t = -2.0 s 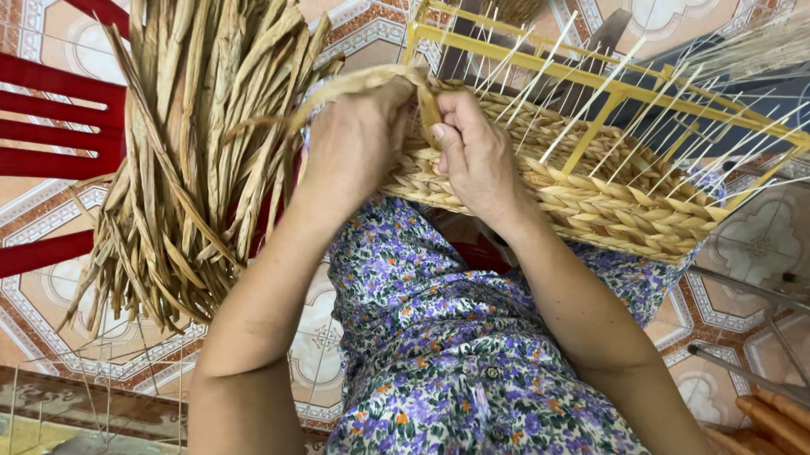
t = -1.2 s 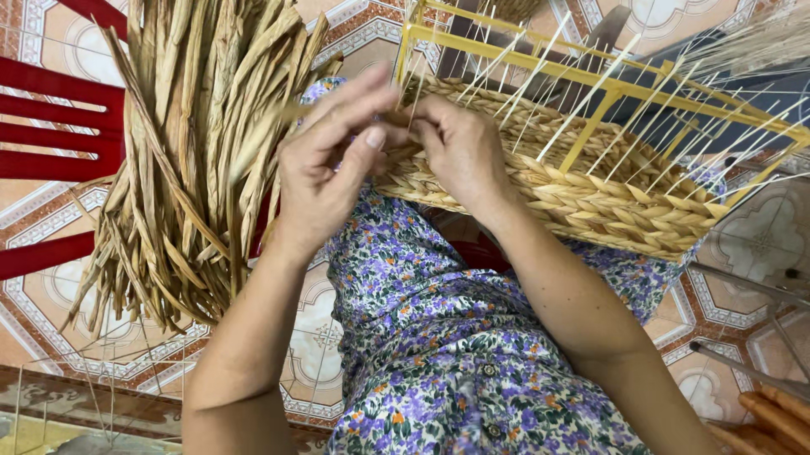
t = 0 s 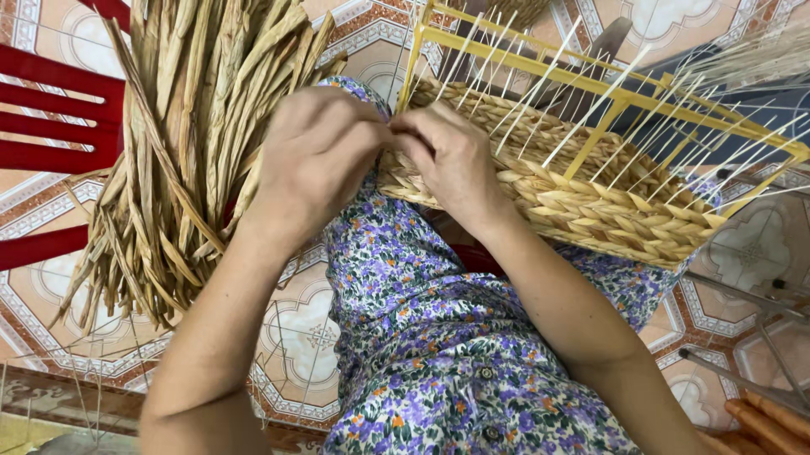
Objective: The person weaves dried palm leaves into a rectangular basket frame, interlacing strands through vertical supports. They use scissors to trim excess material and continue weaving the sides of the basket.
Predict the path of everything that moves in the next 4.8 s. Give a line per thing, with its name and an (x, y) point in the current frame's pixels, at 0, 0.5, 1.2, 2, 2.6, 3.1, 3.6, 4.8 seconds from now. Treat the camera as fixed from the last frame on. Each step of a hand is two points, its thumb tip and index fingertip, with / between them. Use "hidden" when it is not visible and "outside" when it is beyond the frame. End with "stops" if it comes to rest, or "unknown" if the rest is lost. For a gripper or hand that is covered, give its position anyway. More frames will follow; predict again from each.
woven basket with yellow frame: (582, 154) (585, 155) (582, 150) (567, 144) (569, 146) (574, 142) (584, 146) (570, 142)
long pale dried leaf strand: (383, 141) (393, 145) (358, 155) (342, 152) (306, 132) (339, 65) hidden (420, 80)
short brownish dried leaf strand: (392, 120) (414, 72) (362, 114) (280, 77) (265, 75) (290, 145) (333, 124) (331, 112)
left hand: (386, 144)/(376, 137) (401, 99)/(416, 99) (326, 100)/(327, 98) (379, 196)/(374, 183) (359, 130)/(360, 130) (376, 108)/(367, 96) (395, 100)/(404, 92) (398, 131)/(399, 119)
right hand: (392, 140)/(395, 129) (415, 116)/(425, 107) (428, 118)/(423, 82) (378, 124)/(403, 108) (357, 103)/(368, 104) (372, 126)/(364, 117) (446, 105)/(437, 86) (445, 84)/(439, 67)

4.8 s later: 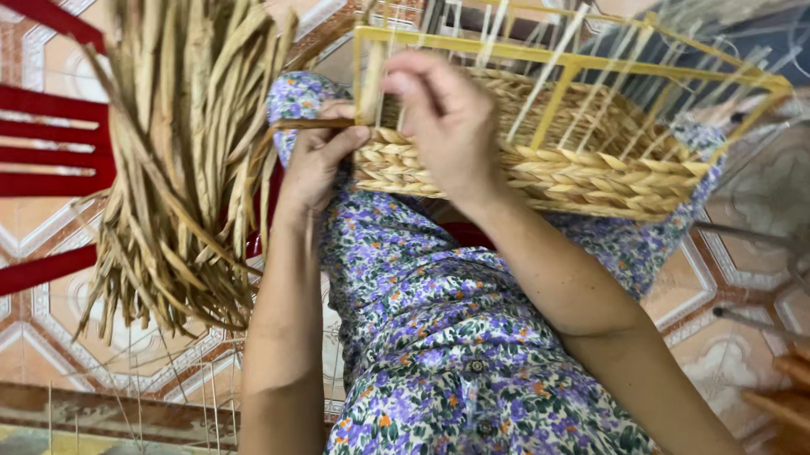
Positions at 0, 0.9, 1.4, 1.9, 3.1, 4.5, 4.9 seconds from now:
long pale dried leaf strand: (373, 78) (357, 78) (385, 126) (487, 189) (458, 254) (558, 110) (575, 9)
short brownish dried leaf strand: (291, 124) (296, 134) (291, 123) (262, 190) (353, 188) (443, 137) (463, 160)
left hand: (363, 133)/(363, 121) (366, 137)/(367, 122) (369, 132)/(365, 112) (350, 123)/(363, 106) (361, 106)/(360, 106) (394, 115)/(392, 117) (383, 98)/(380, 105)
right hand: (394, 80)/(384, 64) (382, 109)/(389, 92) (416, 169)/(405, 142) (522, 220)/(522, 224) (387, 118)/(387, 98) (483, 118)/(463, 89) (433, 93)/(422, 99)

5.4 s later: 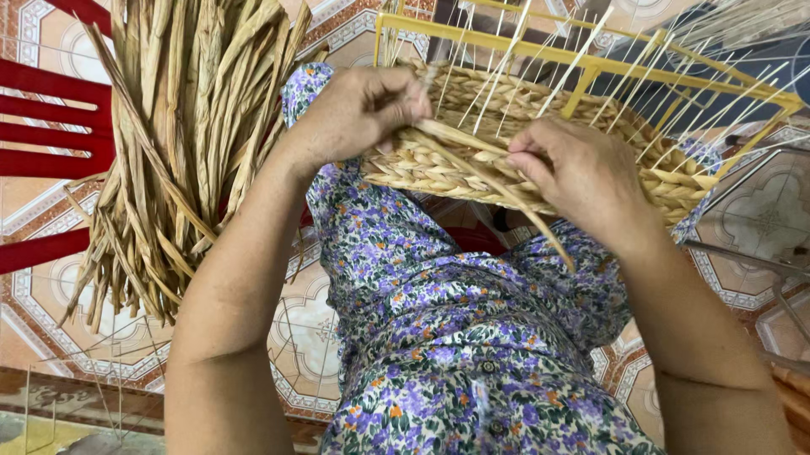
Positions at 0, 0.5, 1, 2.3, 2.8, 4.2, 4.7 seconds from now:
long pale dried leaf strand: (487, 147) (478, 134) hidden (538, 112) (496, 130) (505, 164) (505, 164)
short brownish dried leaf strand: (500, 187) hidden hidden hidden (476, 162) (518, 124) (535, 141)
left hand: (417, 110)/(414, 124) (423, 118)/(428, 115) (418, 102)/(416, 106) (441, 112)/(434, 110) (462, 115)/(461, 114) (477, 110)/(483, 116) (478, 108)/(474, 97)
right hand: (507, 163)/(520, 151) (499, 183)/(485, 179) (435, 120)/(435, 119) (476, 124)/(469, 98) (502, 152)/(516, 119) (519, 150)/(535, 127) (541, 181)/(558, 162)

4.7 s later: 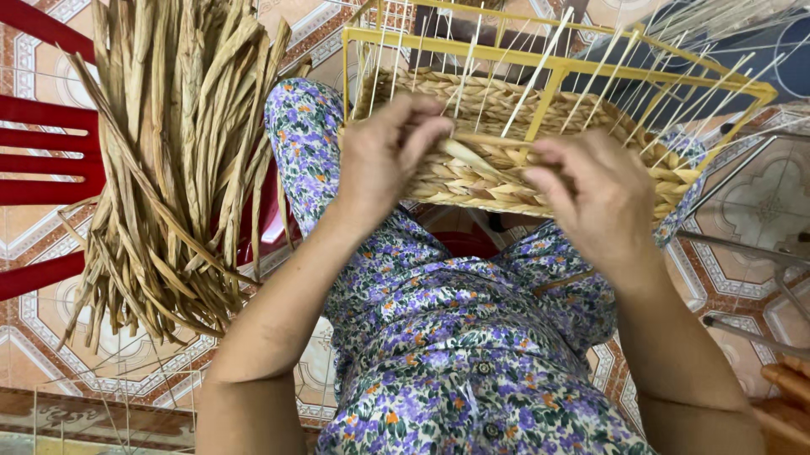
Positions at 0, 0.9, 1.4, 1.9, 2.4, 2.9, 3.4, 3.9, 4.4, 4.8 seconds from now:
long pale dried leaf strand: (487, 167) (487, 144) (613, 167) (614, 189) (581, 197) (552, 204) (545, 198) stops
short brownish dried leaf strand: (500, 142) (521, 180) (521, 180) (528, 181) (533, 97) (537, 139) hidden hidden hidden (540, 140)
long tan dried leaf strand: (139, 187) (139, 187) (139, 187) (139, 187) (139, 187) (139, 187) (139, 187) (149, 179) (361, 163) (657, 267)
left hand: (451, 111)/(446, 101) (460, 125)/(459, 127) (494, 138)/(494, 139) (484, 152)/(499, 133) (482, 127)/(478, 129) (498, 123)/(503, 137) (506, 114)/(511, 119) (136, 149)/(108, 145) (320, 202)/(343, 197) (501, 202)/(503, 183)
right hand: (519, 179)/(535, 160) (517, 117)/(500, 121) (560, 169)/(574, 167) (539, 197)/(524, 192) (506, 137)/(503, 138) (563, 160)/(585, 164) (549, 159)/(538, 153) (672, 162)/(670, 148) (625, 197)/(621, 133) (768, 256)/(749, 235)

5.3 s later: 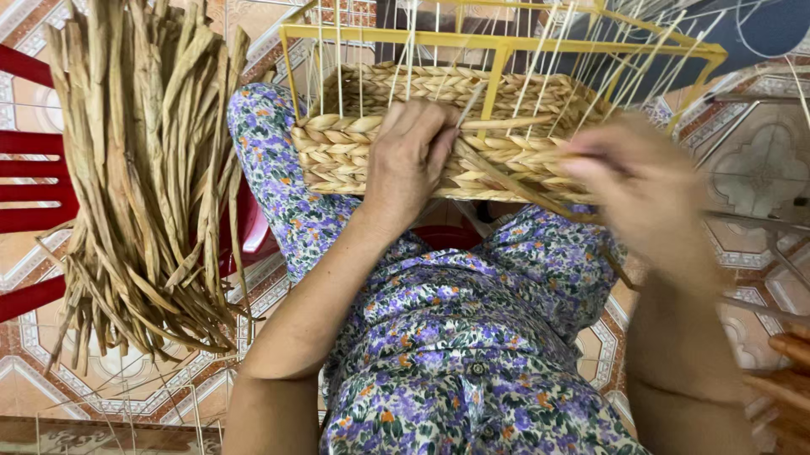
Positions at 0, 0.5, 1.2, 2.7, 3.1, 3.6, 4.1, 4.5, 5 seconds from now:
short brownish dried leaf strand: (506, 124) (466, 128) hidden (498, 110) stops
long tan dried leaf strand: (610, 253) (686, 197) (646, 245) (536, 291) (541, 300) (542, 291) (545, 294) (543, 301) (546, 310)
black metal scissors: hidden hidden hidden outside outside outside (700, 297) (667, 276) outside
left hand: (455, 131)/(451, 124) (453, 153)/(441, 149) (514, 195)/(509, 169) (537, 195)/(549, 203) (567, 232)/(576, 222) (559, 216)/(571, 183) (565, 218)/(566, 195) (569, 227)/(573, 209) (548, 220)/(568, 179)
right hand: (570, 159)/(568, 161) (471, 140)/(477, 123) (521, 176)/(523, 157) (770, 245)/outside (748, 253)/outside outside (625, 317)/(648, 248) (607, 311)/(620, 246) (808, 239)/outside

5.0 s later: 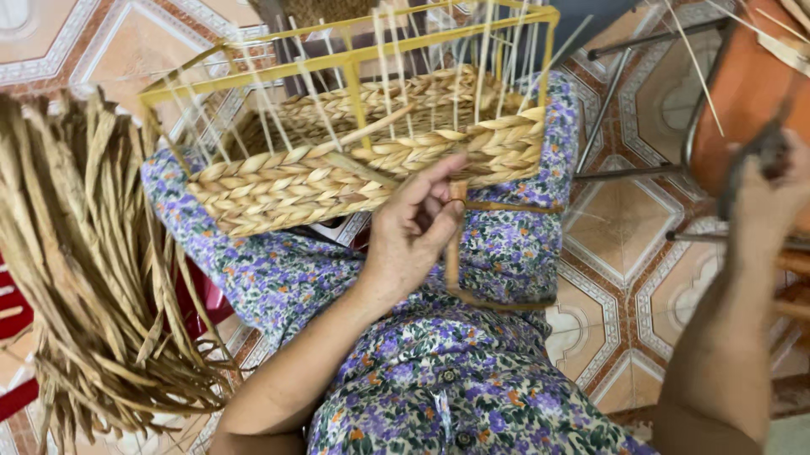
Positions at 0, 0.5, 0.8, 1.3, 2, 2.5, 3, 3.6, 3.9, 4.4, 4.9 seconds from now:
woven basket with yellow frame: (361, 116) (361, 116) (361, 116) (369, 110) (370, 110) (372, 106) (374, 113) (386, 111) (384, 108) (366, 110) (382, 116)
long pale dried leaf strand: (373, 174) (373, 174) (373, 174) (373, 174) hidden hidden (317, 55) (428, 88) (405, 81) (482, 113) (555, 95)
short brownish dried leaf strand: (376, 125) (376, 125) (376, 125) (367, 85) hidden hidden hidden hidden hidden hidden hidden
long tan dried leaf strand: (462, 297) (489, 249) (460, 196) (502, 111) (503, 127) (540, 90) (527, 157) (445, 169) (453, 183) (441, 185) (530, 107)
black metal scissors: (762, 154) (739, 169) (721, 182) stops
left hand: (458, 209)/(460, 166) (459, 208)/(460, 198) (417, 186)/(417, 173) (345, 139)/(336, 135) (338, 147)/(326, 146) (376, 132)/(370, 129) (370, 138)/(359, 141) (377, 124)/(385, 127) (380, 129)/(385, 133) (364, 149)/(372, 127) (410, 133)/(401, 124)
right hand: (728, 151)/(757, 128) (645, 160)/(666, 138) (456, 198)/(461, 175) (379, 133)/(384, 121) (359, 144)/(369, 132) (422, 135)/(427, 129) (379, 125)/(368, 112) (433, 70)/(419, 57) (447, 116)/(439, 112) (465, 169)/(464, 151) (420, 159)/(416, 147)

